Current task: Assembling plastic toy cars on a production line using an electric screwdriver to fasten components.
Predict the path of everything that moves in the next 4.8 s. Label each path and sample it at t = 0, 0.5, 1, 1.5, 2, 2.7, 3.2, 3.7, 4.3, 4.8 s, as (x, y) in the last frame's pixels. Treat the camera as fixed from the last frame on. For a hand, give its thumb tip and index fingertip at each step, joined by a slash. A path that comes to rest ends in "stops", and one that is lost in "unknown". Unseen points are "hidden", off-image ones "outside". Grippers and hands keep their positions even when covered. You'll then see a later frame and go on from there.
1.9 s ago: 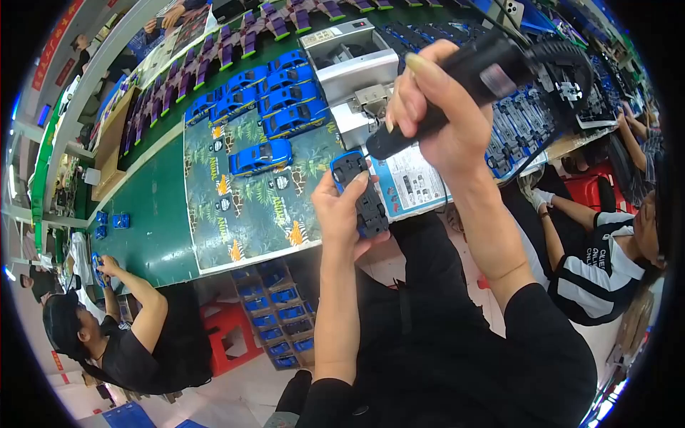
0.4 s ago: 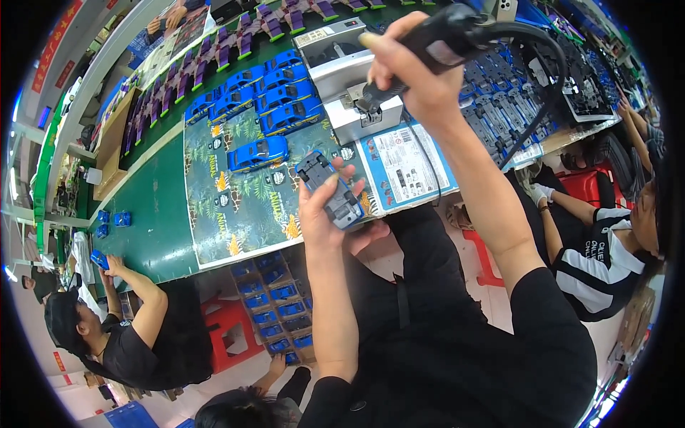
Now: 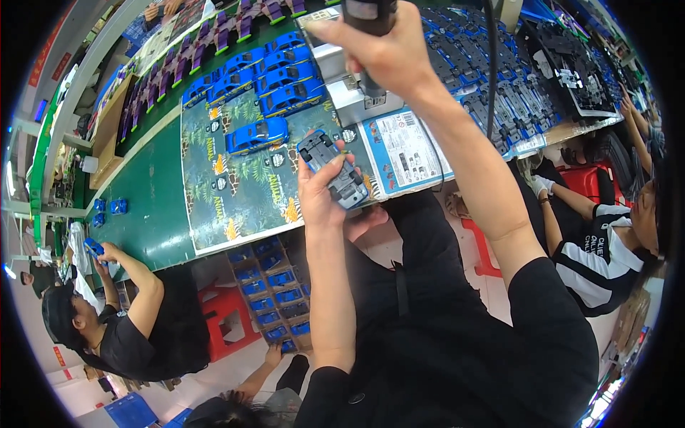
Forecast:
black electric screwdriver: (370, 27) (445, 130) (420, 152) (430, 155) (473, 139) (440, 128) (460, 111) (478, 96) (564, 180) (582, 172)
blue toy car: (333, 169) (334, 170) (335, 169) (334, 170) (316, 188) (297, 214) (305, 349) (320, 328) hidden hidden
left hand: (337, 162)/(315, 135) (346, 156)/(327, 137) (336, 151)/(333, 140) (330, 152)/(331, 142) (288, 166)/(315, 153) (286, 214)/(289, 177) (307, 344)/(301, 340) (310, 330)/(307, 337) (438, 145)/(418, 131) (469, 137)/(445, 119)
right hand: (306, 26)/(350, 51) (400, 132)/(401, 133) (356, 184)/(380, 171) (372, 191)/(388, 173) (428, 139)/(437, 133) (410, 118)/(416, 114) unknown

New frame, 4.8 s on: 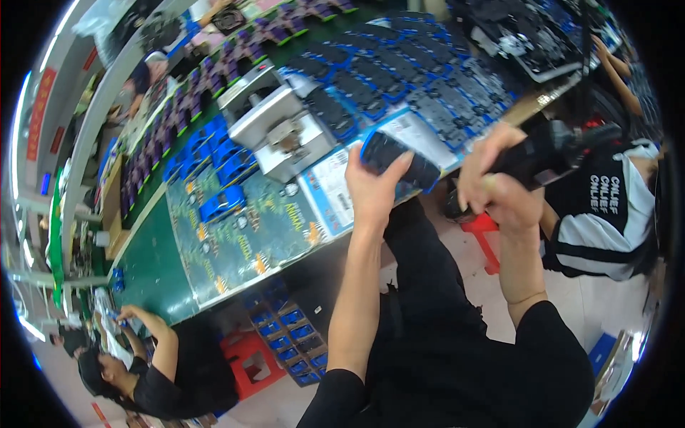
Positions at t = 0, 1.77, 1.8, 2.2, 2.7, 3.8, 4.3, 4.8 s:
black electric screwdriver: (516, 166) (292, 186) (293, 183) (288, 182) (262, 116) (285, 188) (268, 206) (323, 188)
blue toy car: (399, 162) (253, 249) (253, 248) (253, 246) (255, 239) (247, 240) (251, 228) (250, 245)
left hand: (401, 158)/(376, 146) (306, 210)/(296, 200) (306, 211)/(296, 199) (302, 211)/(293, 200) (283, 220)/(269, 200) (285, 218)/(278, 197) (294, 217)/(300, 209) (255, 224)/(267, 200)
right hand: (487, 179)/(486, 161) (243, 213)/(258, 200) (243, 214)/(259, 201) (241, 203)/(255, 192) (219, 126)/(240, 128) (247, 235)/(263, 224) (239, 266)/(254, 243) (276, 231)/(280, 211)

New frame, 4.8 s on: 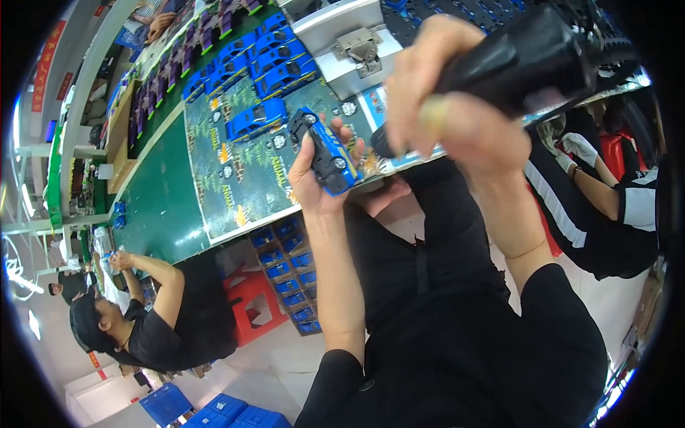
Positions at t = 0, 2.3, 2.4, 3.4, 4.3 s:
black electric screwdriver: (487, 80) (459, 59) (457, 60) (545, 117) (603, 120)
blue toy car: (323, 151) (243, 176) (246, 173) hidden hidden
left hand: (304, 140)/(322, 114) (256, 195)/(235, 172) (257, 190)/(242, 166) (412, 137)/(407, 116) (371, 104)/(372, 98)
right hand: (402, 122)/(409, 97) (448, 20)/(443, 25) (452, 22)/(446, 26) (539, 100)/(538, 100) (606, 101)/(597, 96)

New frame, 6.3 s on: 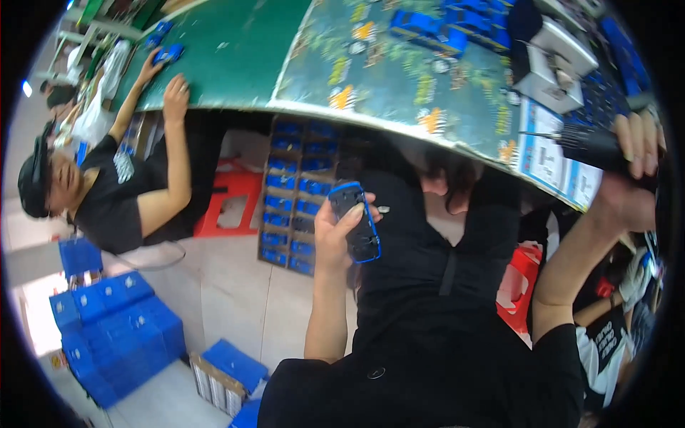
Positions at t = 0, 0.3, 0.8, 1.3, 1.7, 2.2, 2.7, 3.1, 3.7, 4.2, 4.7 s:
black electric screwdriver: hidden (628, 201) (633, 206) (622, 204) (617, 179) (633, 150) (615, 83) (612, 100) (597, 151) (598, 165) (609, 152)
blue toy car: (355, 223) (448, 166) (496, 169) (503, 179) (504, 159) (487, 112) (479, 107) (485, 107) (481, 106) (487, 106) (482, 112)
left hand: (355, 212)/(352, 194) (464, 149)/(460, 131) (513, 153)/(510, 139) (521, 178)/(520, 143) (523, 153)/(518, 127) (500, 111)/(491, 79) (491, 105)/(480, 68) (499, 106)/(487, 75) (496, 109)/(485, 80) (499, 106)/(492, 78) (479, 87)/(489, 73)

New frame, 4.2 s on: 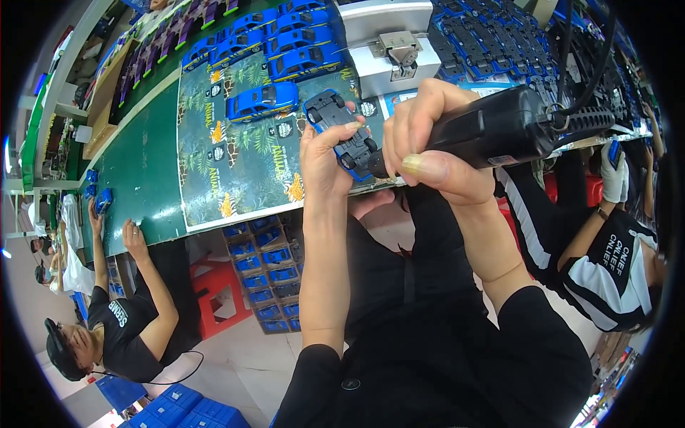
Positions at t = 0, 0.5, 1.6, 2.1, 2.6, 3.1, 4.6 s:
black electric screwdriver: (471, 134) (498, 96) (479, 82) stops
blue toy car: (342, 135) (339, 145) (374, 207) (369, 217) (377, 215) (364, 220) (360, 231)
left hand: (352, 128)/(337, 101) (319, 128)/(331, 99) (350, 223)/(350, 183) (335, 240)/(344, 193) (374, 234)/(340, 163) (360, 247)/(339, 200) (373, 247)/(360, 212)
right hand: (406, 164)/(421, 139) (448, 89)/(456, 87) (366, 229)/(383, 181) (365, 238)/(381, 192) (393, 194)/(365, 214) (372, 244)/(378, 200) (373, 240)/(373, 211)

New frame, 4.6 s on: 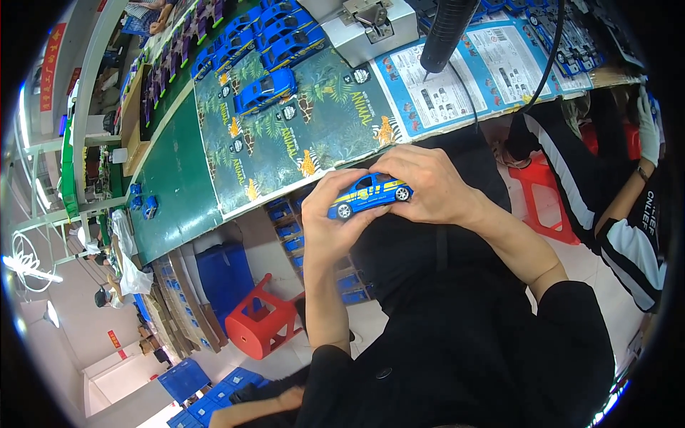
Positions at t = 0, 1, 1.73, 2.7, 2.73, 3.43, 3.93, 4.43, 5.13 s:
blue toy car: (369, 196) (368, 202) (358, 198) (366, 194) (368, 193) (340, 197) (323, 197) (217, 156) (226, 162)
left hand: (386, 211)/(367, 177) (369, 228)/(331, 169) (353, 213)/(336, 185) (289, 192)/(291, 184) (270, 195)/(274, 186) (334, 191)/(323, 175) (312, 190)/(299, 174) (236, 160)/(214, 150) (229, 173)/(207, 163)
right hand: (386, 205)/(378, 174) (374, 183)/(368, 213) (365, 219)/(367, 184) (368, 214)/(372, 188) (370, 211)/(373, 188) (400, 228)/(371, 198) (392, 212)/(373, 185) (392, 195)/(382, 179) (395, 189)/(380, 173)

